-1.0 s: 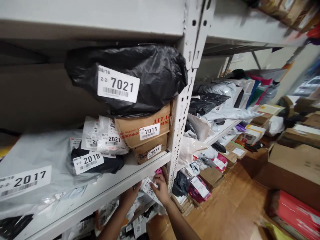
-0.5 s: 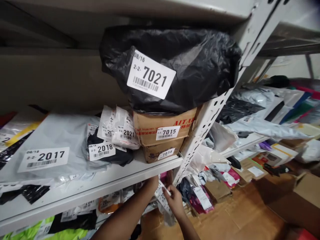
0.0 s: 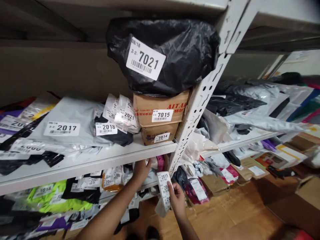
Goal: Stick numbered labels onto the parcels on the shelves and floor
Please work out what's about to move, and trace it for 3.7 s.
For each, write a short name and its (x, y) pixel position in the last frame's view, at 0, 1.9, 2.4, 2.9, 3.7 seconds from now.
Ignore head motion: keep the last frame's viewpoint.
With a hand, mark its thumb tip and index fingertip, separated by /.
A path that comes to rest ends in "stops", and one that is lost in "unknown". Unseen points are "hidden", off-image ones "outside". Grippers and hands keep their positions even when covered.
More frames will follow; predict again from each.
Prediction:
strip of numbered labels: (165, 189) hidden (150, 227) (155, 203) (151, 198)
left hand: (154, 160)/(154, 158) (153, 191)/(154, 186) (156, 202)/(156, 195) (147, 192)/(157, 187) (154, 190)/(153, 188)

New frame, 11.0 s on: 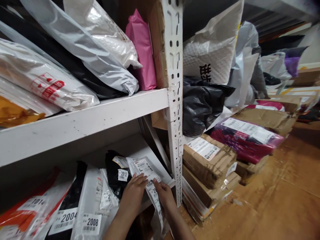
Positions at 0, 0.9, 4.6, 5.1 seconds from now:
strip of numbered labels: (154, 197) (160, 211) hidden hidden
right hand: (155, 178)/(158, 191) (155, 192)/(164, 201) unknown

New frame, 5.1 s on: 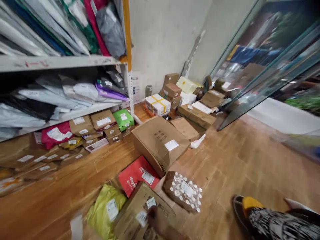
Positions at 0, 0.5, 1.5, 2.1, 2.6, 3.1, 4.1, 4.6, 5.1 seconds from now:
strip of numbered labels: hidden (128, 215) (118, 234) (116, 235) outside outside outside outside outside

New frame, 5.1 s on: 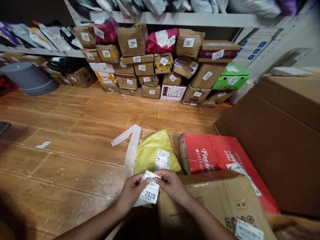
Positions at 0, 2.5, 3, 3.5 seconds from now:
strip of numbered labels: (149, 189) hidden outside outside

